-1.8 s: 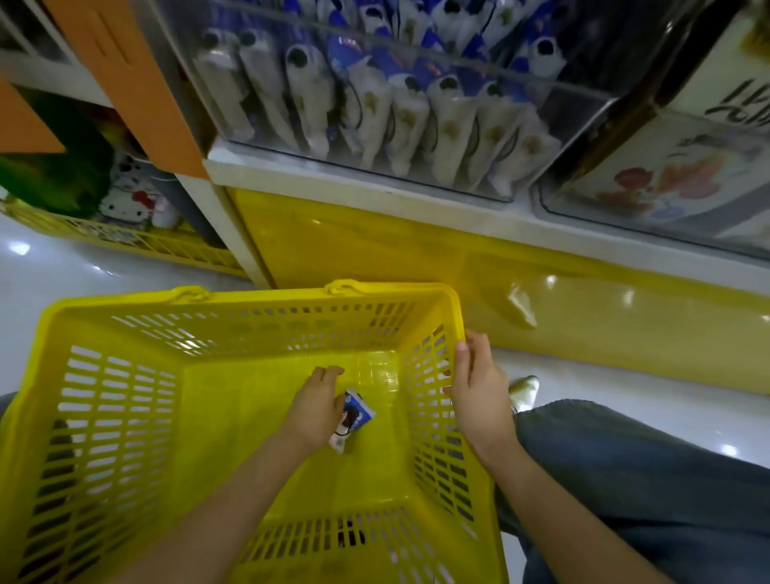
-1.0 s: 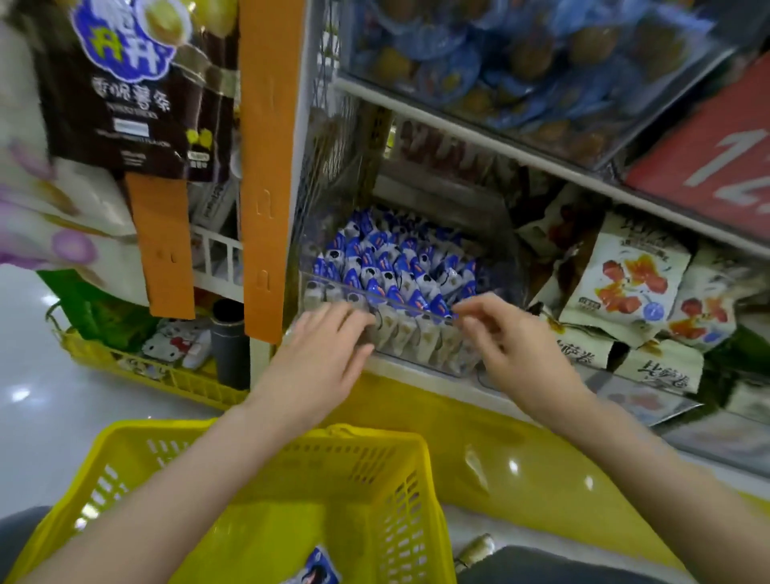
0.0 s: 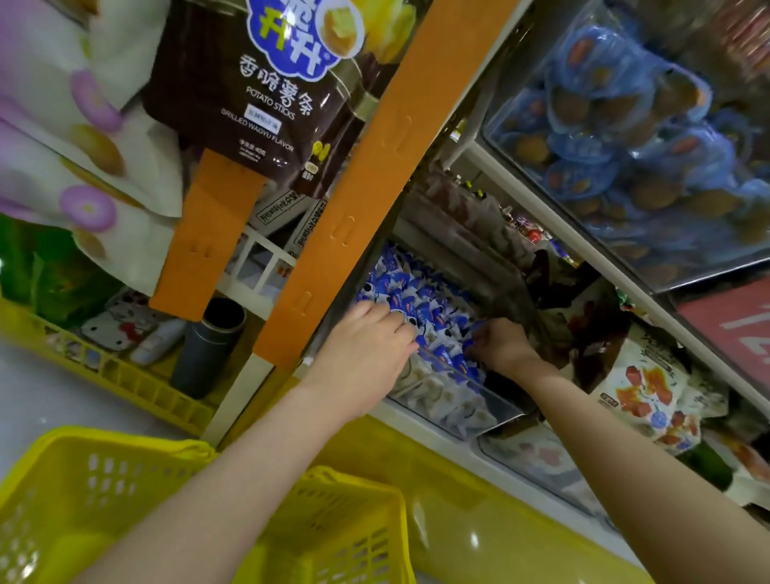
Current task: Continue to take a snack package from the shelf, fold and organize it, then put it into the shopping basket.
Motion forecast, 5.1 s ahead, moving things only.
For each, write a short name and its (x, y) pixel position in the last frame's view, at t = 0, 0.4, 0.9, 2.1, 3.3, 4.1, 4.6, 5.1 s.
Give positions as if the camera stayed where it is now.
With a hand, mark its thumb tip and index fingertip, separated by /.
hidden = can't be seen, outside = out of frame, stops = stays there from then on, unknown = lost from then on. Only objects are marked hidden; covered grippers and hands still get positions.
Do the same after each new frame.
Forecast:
blue and white cookie packet: hidden (485, 297) (374, 434) (331, 469) (344, 491) (329, 488) (319, 484) (330, 465)
left hand: (421, 334)/(416, 330) (430, 330)/(426, 312) (390, 392)/(385, 389) (310, 427)/(317, 430) (349, 486)/(346, 455) (338, 473)/(349, 458) (342, 469)/(329, 444) (336, 450)/(331, 433)
right hand: (465, 351)/(471, 348) (505, 290)/(508, 271) (406, 401)/(392, 410) (326, 504)/(350, 457) (364, 450)/(365, 466) (343, 474)/(340, 453) (336, 475)/(326, 446) (343, 465)/(331, 437)

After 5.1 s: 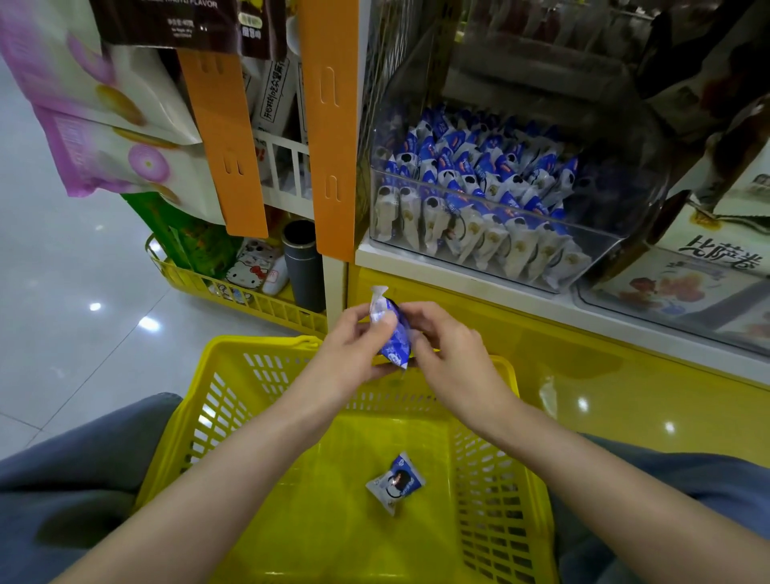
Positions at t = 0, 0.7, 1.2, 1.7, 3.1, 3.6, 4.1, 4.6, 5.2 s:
blue and white cookie packet: (391, 328) (383, 319) (403, 310) (443, 279) hidden hidden hidden hidden hidden
blue and white cookie packet: hidden hidden hidden hidden hidden hidden (435, 102) (439, 191) (374, 340)
left hand: (389, 312)/(391, 303) (369, 283)/(370, 306) (394, 301)/(390, 279) (452, 244)/(463, 213) (435, 178)/(437, 188) (427, 196)/(431, 194) (434, 169)/(441, 179) (413, 172)/(424, 188) (364, 286)/(362, 313)
right hand: (402, 326)/(388, 305) (399, 322)/(388, 305) (402, 339)/(409, 290) (447, 289)/(439, 262) (480, 121)/(482, 119) (405, 119)/(426, 141) (447, 95)/(445, 99) (462, 183)/(468, 173) (373, 302)/(372, 310)

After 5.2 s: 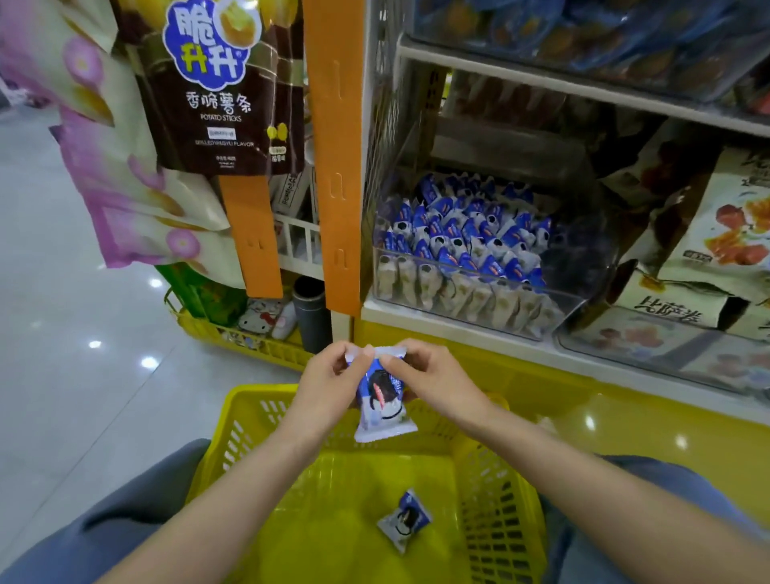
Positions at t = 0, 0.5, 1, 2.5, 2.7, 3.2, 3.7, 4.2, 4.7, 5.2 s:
blue and white cookie packet: (381, 393) (391, 350) (381, 387) (387, 403) (389, 397) (389, 387) (383, 394) (392, 386) (381, 391) (400, 354)
left hand: (371, 346)/(370, 369) (394, 349)/(381, 348) (371, 354)/(375, 366) (398, 391)/(389, 381) (401, 394)/(385, 372) (397, 374)/(380, 357) (390, 380)/(382, 370) (378, 358)/(391, 371) (367, 354)/(364, 370) (386, 361)/(387, 347)
right hand: (379, 358)/(378, 365) (411, 326)/(412, 333) (373, 397)/(381, 360) (391, 395)/(388, 387) (395, 386)/(395, 391) (401, 371)/(401, 375) (404, 389)/(389, 384) (392, 398)/(386, 374) (382, 389)/(378, 386) (401, 373)/(405, 345)

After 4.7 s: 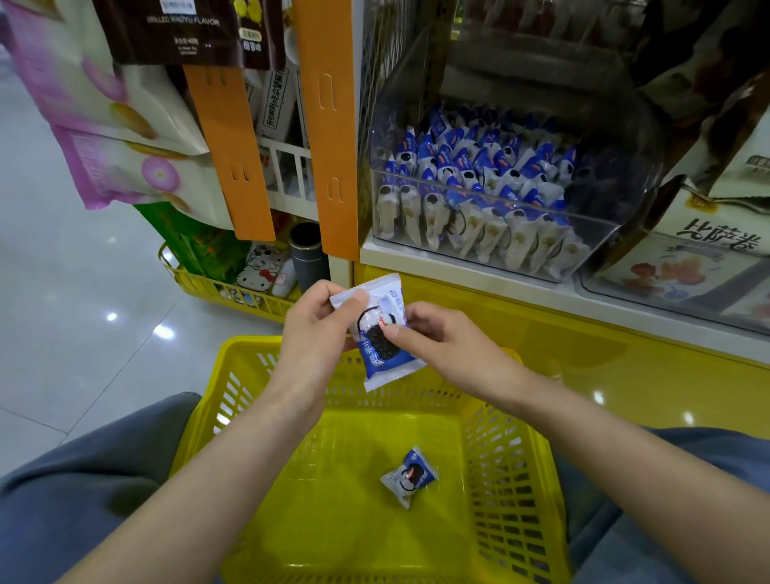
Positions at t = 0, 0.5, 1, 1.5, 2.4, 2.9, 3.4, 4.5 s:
blue and white cookie packet: (380, 332) (401, 292) (407, 317) (497, 117) (430, 121) (430, 122) hidden hidden
left hand: (363, 291)/(360, 307) (385, 298)/(387, 284) (403, 295)/(412, 275) (430, 120)/(437, 95) (436, 188)/(435, 197) (438, 186)/(436, 198) (435, 187)/(433, 199) (372, 273)/(372, 263)
right hand: (380, 329)/(376, 328) (402, 310)/(408, 282) (405, 309)/(401, 278) (499, 109)/(515, 89) (416, 121)/(428, 124) (451, 135)/(452, 127) (468, 84)/(462, 89) (385, 275)/(379, 295)

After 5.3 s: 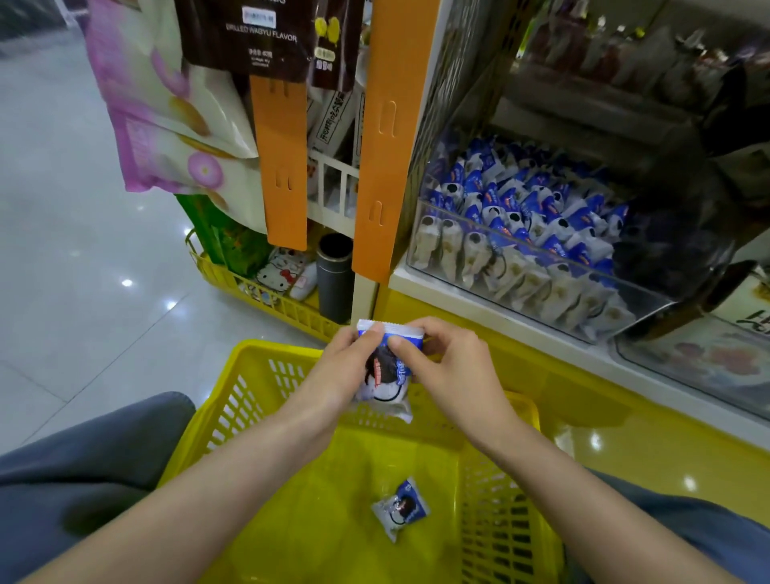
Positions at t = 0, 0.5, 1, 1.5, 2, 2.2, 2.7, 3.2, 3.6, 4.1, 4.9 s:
blue and white cookie packet: (386, 367) (383, 347) (384, 399) (392, 390) (408, 363) (393, 351) (380, 368) (387, 364) (390, 359) (395, 349) (413, 390)
left hand: (384, 324)/(392, 332) (371, 341)/(360, 328) (382, 353)/(382, 363) (393, 338)/(401, 353) (414, 367)/(401, 333) (399, 342)/(390, 323) (393, 345)/(399, 337) (393, 344)/(392, 346) (404, 360)/(395, 341) (399, 335)/(415, 344) (415, 345)/(411, 371)
right hand: (389, 338)/(388, 339) (403, 356)/(411, 339) (372, 371)/(376, 365) (394, 353)/(395, 361) (424, 326)/(422, 333) (405, 338)/(411, 313) (375, 376)/(389, 337) (401, 347)/(387, 328) (406, 357)/(392, 337) (400, 369)/(395, 331) (420, 356)/(428, 352)

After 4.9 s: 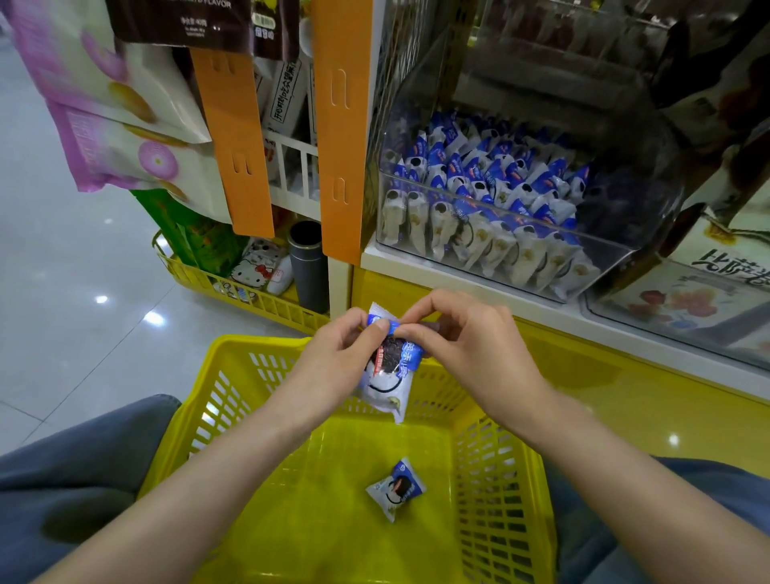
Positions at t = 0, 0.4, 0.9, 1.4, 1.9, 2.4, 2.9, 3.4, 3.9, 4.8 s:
blue and white cookie packet: (390, 361) (381, 304) (374, 213) (376, 181) (382, 186) (382, 184) (398, 256) (371, 233) (377, 206) (382, 205)
blue and white cookie packet: hidden hidden hidden hidden hidden (492, 91) (385, 213) (412, 166) (477, 111) hidden
left hand: (388, 318)/(387, 344) (376, 290)/(383, 300) (386, 207)/(388, 197) (386, 174)/(384, 163) (393, 179)/(389, 167) (384, 182)/(389, 168) (365, 200)/(385, 200) (364, 199)/(376, 191) (371, 189)/(369, 173) (380, 194)/(380, 172)
right hand: (393, 327)/(401, 322) (385, 320)/(385, 304) (431, 208)/(438, 166) (474, 134)/(484, 138) (482, 148)/(491, 157) (513, 72)/(509, 70) (423, 202)/(418, 205) (411, 189)/(419, 158) (471, 117)/(481, 117) (443, 133)/(455, 157)

